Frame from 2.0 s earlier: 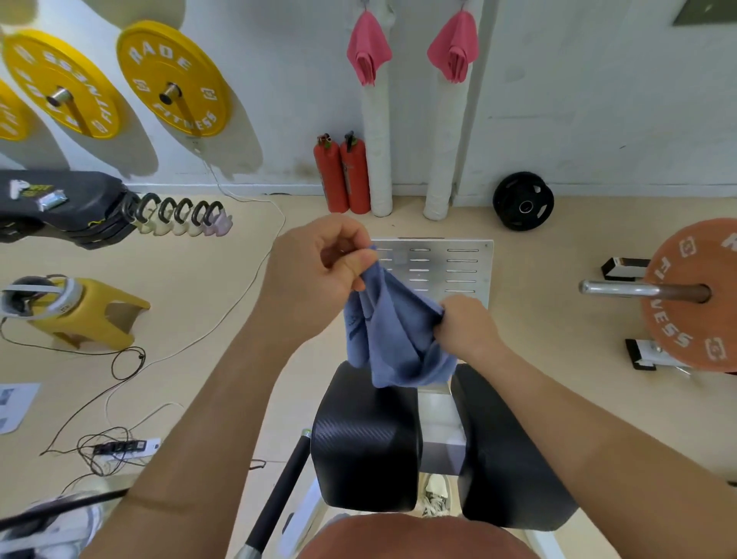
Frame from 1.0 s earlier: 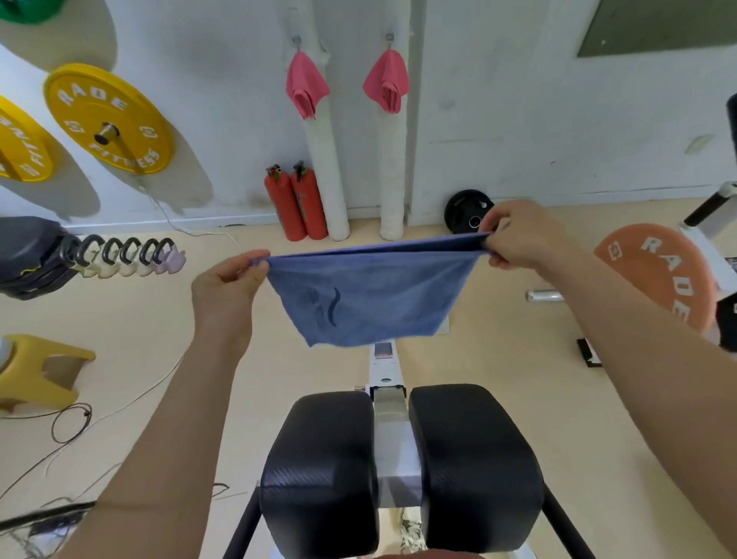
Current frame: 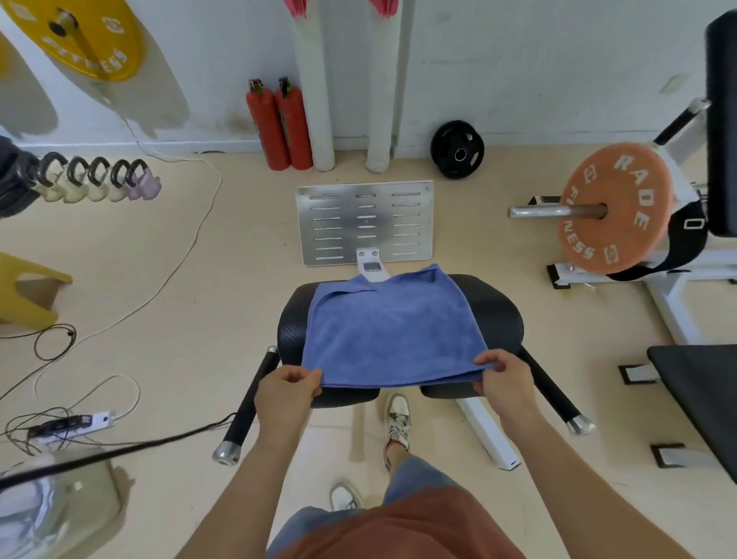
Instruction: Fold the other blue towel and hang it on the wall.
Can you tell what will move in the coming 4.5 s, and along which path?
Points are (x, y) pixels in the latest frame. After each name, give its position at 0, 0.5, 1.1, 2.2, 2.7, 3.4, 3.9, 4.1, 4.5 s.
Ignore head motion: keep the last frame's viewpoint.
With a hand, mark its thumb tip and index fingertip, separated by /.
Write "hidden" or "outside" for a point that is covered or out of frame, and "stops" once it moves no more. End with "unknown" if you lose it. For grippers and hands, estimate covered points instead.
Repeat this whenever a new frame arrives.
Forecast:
blue towel: (391, 331) (389, 321) (402, 319) (386, 321) (391, 313) (389, 327) (400, 319) (408, 307) (428, 285)
left hand: (318, 373)/(317, 377) (330, 351)/(334, 362) (437, 268)/(441, 275) (324, 276)/(321, 283) (320, 321)/(322, 311) (326, 367)/(321, 379) (338, 333)/(339, 323) (379, 293)/(398, 277) (399, 238)/(407, 225)
right hand: (490, 378)/(475, 364) (471, 335)/(468, 346) (444, 272)/(445, 285) (445, 276)/(444, 277) (449, 287)/(458, 281) (455, 367)/(453, 367) (471, 330)/(476, 323) (424, 280)/(426, 260) (409, 234)/(406, 218)

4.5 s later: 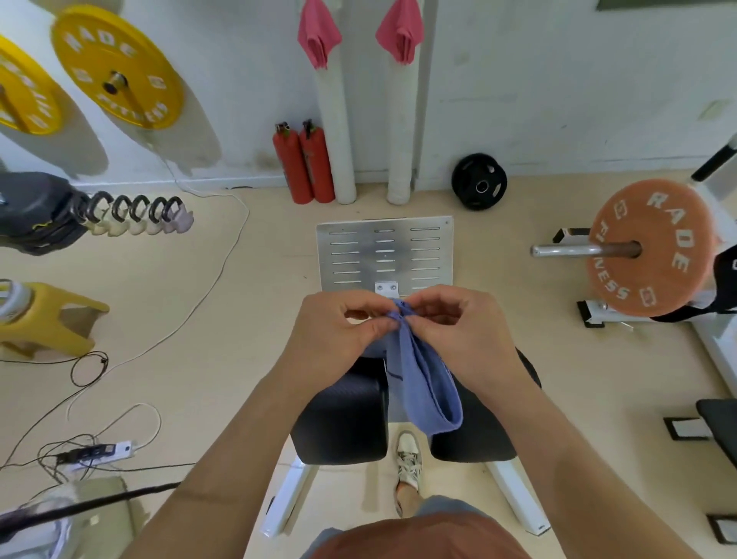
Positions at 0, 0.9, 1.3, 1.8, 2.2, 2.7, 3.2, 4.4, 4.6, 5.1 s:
blue towel: (424, 371) (387, 299) (385, 289) (327, 214) (331, 380) (320, 412) (333, 388) (279, 362) (272, 346) (251, 347)
left hand: (394, 319)/(401, 308) (347, 246)/(352, 234) (319, 230)/(327, 216) (270, 241)/(272, 223) (285, 435)/(290, 418) (274, 510)/(290, 472) (329, 441)/(336, 441) (256, 348)/(265, 348) (244, 332)/(258, 328) (221, 307)/(226, 294)
right hand: (404, 315)/(399, 304) (481, 279)/(469, 305) (430, 236)/(434, 240) (372, 228)/(377, 233) (389, 434)/(389, 434) (352, 471)/(358, 472) (348, 419)/(361, 413) (269, 314)/(253, 317) (258, 315)/(240, 307) (236, 297)/(220, 287)

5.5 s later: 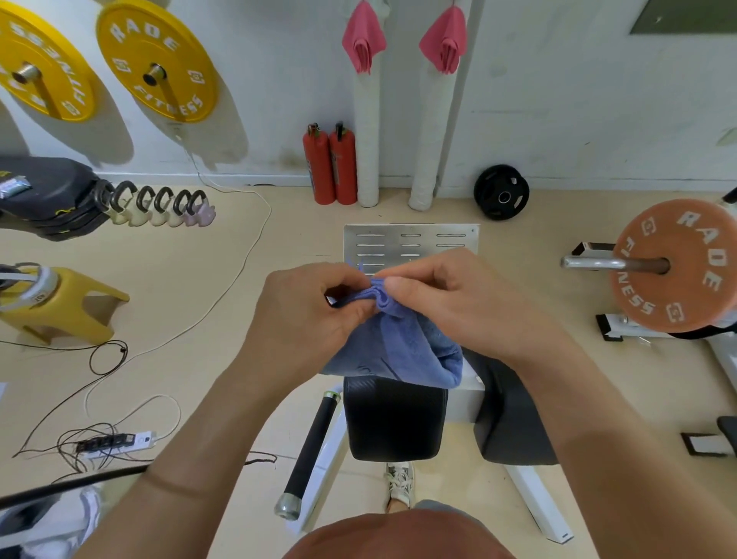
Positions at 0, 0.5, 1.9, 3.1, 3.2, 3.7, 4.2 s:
blue towel: (395, 340) (393, 313) outside outside outside outside outside
left hand: (378, 296)/(377, 291) (381, 339)/(355, 333) outside outside outside outside outside
right hand: (380, 285)/(362, 296) (407, 287)/(385, 276) outside outside outside outside outside

